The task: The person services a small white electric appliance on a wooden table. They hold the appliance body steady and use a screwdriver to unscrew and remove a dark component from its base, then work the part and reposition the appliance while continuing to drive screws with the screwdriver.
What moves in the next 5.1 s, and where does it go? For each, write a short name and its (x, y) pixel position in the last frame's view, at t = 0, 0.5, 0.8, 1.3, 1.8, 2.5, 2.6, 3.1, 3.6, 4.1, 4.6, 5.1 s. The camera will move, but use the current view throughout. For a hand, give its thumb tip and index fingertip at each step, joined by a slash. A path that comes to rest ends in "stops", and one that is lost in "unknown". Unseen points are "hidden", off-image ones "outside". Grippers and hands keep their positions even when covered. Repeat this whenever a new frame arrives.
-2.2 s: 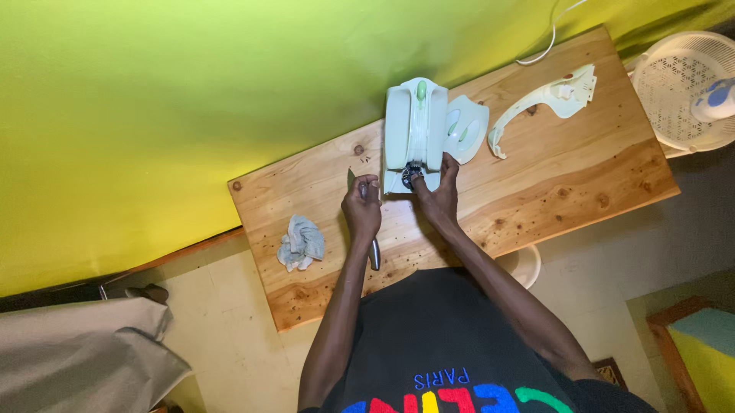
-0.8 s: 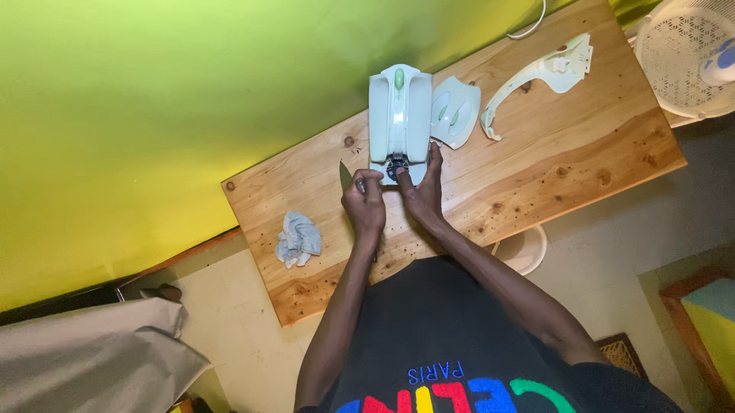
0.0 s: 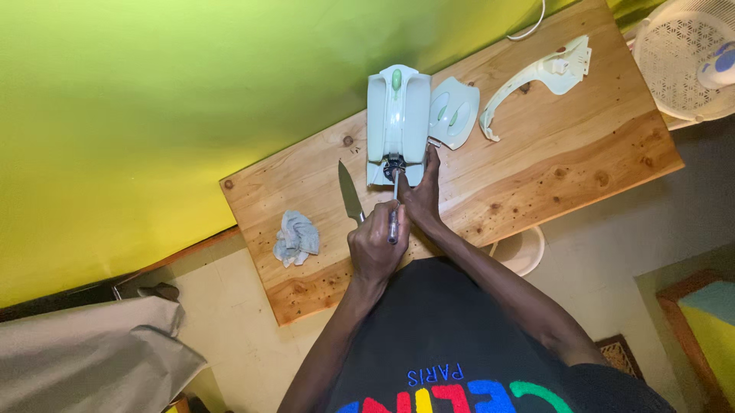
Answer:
pale green electric kettle body: (397, 122) (390, 121) (387, 123) (385, 122) (383, 122) (382, 120) (382, 120) (385, 119) (384, 121) (387, 123) (390, 122) (384, 128)
clear-handled screwdriver: (394, 211) (386, 204) (383, 204) (376, 206) (371, 199) (369, 204) (369, 204) (364, 194) (360, 173) (365, 207) stops
left hand: (402, 206)/(395, 203) (394, 202)/(387, 195) (391, 201)/(386, 193) (383, 202)/(378, 195) (378, 197)/(372, 192) (377, 204)/(373, 197) (376, 204)/(372, 197) (369, 193)/(366, 184) (362, 173)/(363, 170) (369, 212)/(370, 206) (372, 214)/(372, 206) (373, 204)/(371, 196)
right hand: (397, 173)/(431, 143) (389, 173)/(423, 144) (385, 175)/(421, 146) (384, 174)/(419, 146) (381, 175)/(415, 145) (380, 172)/(415, 144) (380, 172)/(415, 144) (381, 171)/(418, 143) (383, 171)/(425, 145) (389, 175)/(425, 145) (392, 174)/(423, 151) (394, 177)/(412, 169)

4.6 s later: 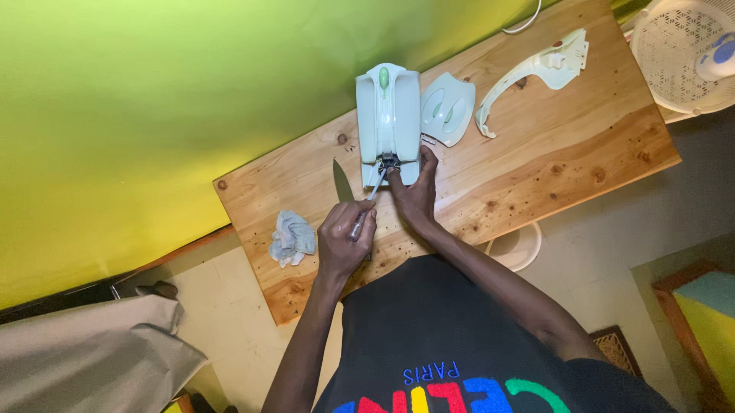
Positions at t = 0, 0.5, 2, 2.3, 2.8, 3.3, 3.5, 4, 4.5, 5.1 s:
pale green electric kettle body: (388, 120) (382, 126) (391, 124) (398, 121) (402, 118) (401, 115) (403, 115) (402, 114) (397, 115) (405, 113)
clear-handled screwdriver: (367, 208) (364, 203) (388, 201) (390, 205) (398, 198) (393, 201) (392, 198) (392, 184) (396, 180) (380, 192)
left hand: (370, 213)/(370, 205) (371, 203)/(369, 195) (395, 198)/(392, 192) (399, 203)/(398, 196) (408, 195)/(406, 189) (401, 199)/(399, 193) (401, 195)/(398, 191) (404, 177)/(398, 176) (408, 167)/(400, 172) (386, 185)/(386, 184)
right hand: (390, 172)/(421, 149) (392, 175)/(410, 167) (406, 174)/(405, 166) (413, 169)/(413, 160) (417, 168)/(418, 156) (412, 170)/(415, 155) (412, 173)/(417, 156) (411, 172)/(418, 155) (403, 174)/(412, 154) (411, 171)/(419, 154)

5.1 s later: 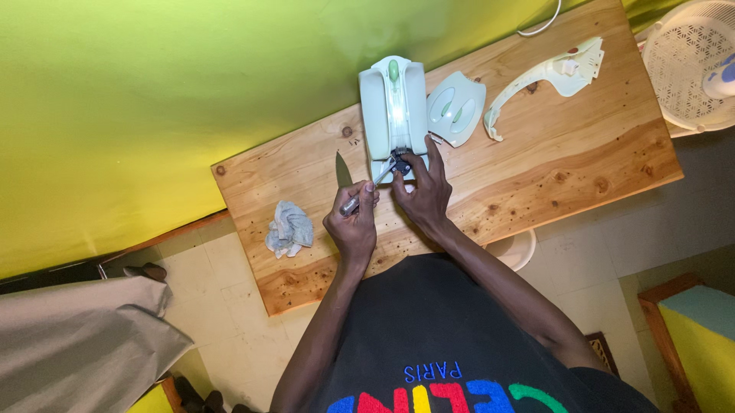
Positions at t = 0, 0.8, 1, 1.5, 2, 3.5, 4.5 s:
pale green electric kettle body: (394, 115) (399, 112) (402, 112) (402, 112) (400, 112) (401, 109) (410, 107)
clear-handled screwdriver: (362, 194) (378, 187) (375, 192) (399, 185) (363, 187) (374, 190) (363, 184)
left hand: (368, 187)/(369, 186) (387, 180)/(382, 178) (383, 180)/(381, 180) (407, 179)/(400, 179) (357, 183)/(365, 183) (382, 190)/(378, 184) (351, 180)/(363, 182)
right hand: (396, 174)/(405, 158) (400, 171)/(411, 154) (400, 171)/(411, 154) (393, 174)/(408, 154) (402, 169)/(414, 150) (412, 160)/(413, 149) (425, 154)/(426, 148)

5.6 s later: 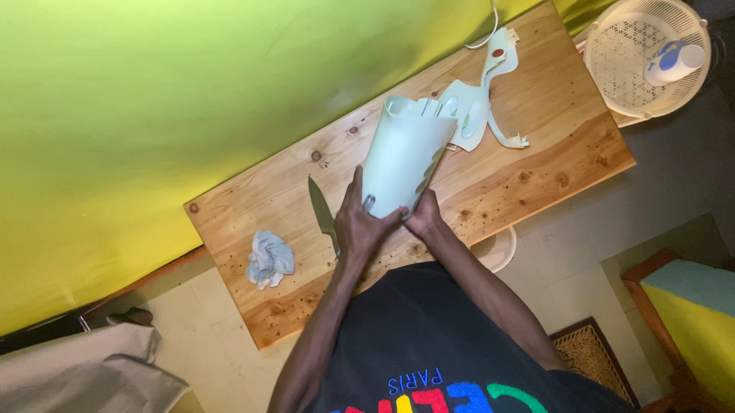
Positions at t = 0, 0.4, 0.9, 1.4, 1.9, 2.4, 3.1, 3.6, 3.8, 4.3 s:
pale green electric kettle body: (407, 155) (391, 166) (355, 162) (397, 155) (415, 160) (410, 163) (402, 146) (403, 122) (398, 117) (400, 116)
clear-handled screwdriver: (369, 203) (353, 228) (316, 215) (369, 248) (381, 244) (372, 247) (358, 195) (368, 182) (397, 166) (431, 159)
left hand: (406, 211)/(354, 168) (391, 222)/(338, 183) (343, 205)/(332, 187) (346, 193)/(375, 204) (361, 184)/(392, 202) (366, 195)/(391, 216) (378, 180)/(378, 182) (389, 173)/(390, 175) (413, 163)/(413, 165) (437, 155)/(431, 149)
right hand: (411, 179)/(393, 173) (400, 180)/(383, 176) (413, 185)/(397, 183) (442, 196)/(421, 198) (431, 191)/(433, 190) (404, 151)/(398, 155) (401, 126)/(403, 149) (413, 100)/(415, 121) (412, 94)/(417, 118) (427, 107)/(416, 121)

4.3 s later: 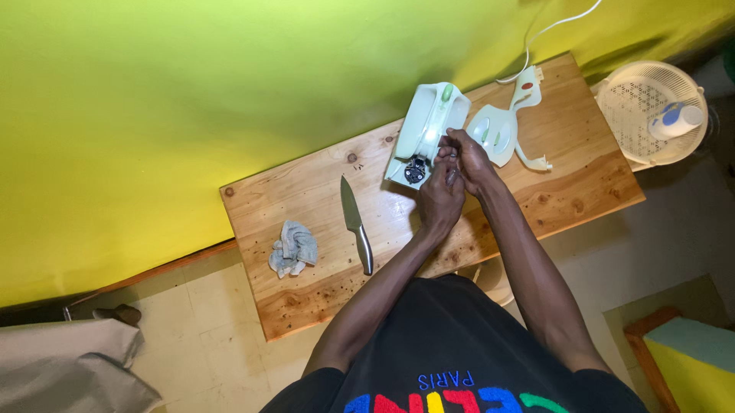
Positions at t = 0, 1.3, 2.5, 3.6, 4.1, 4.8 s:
clear-handled screwdriver: (451, 178) (435, 215) (398, 215) (382, 237) (380, 238) (382, 226)
left hand: (458, 174)/(453, 168) (462, 209)/(460, 195) (413, 212)/(410, 209) (383, 244)/(378, 230) (384, 245)/(380, 230) (383, 239)/(385, 227)
right hand: (453, 128)/(440, 141) (465, 196)/(457, 170) (422, 205)/(417, 208) (413, 198)/(406, 198) (414, 196)/(405, 197) (405, 188)/(399, 189)

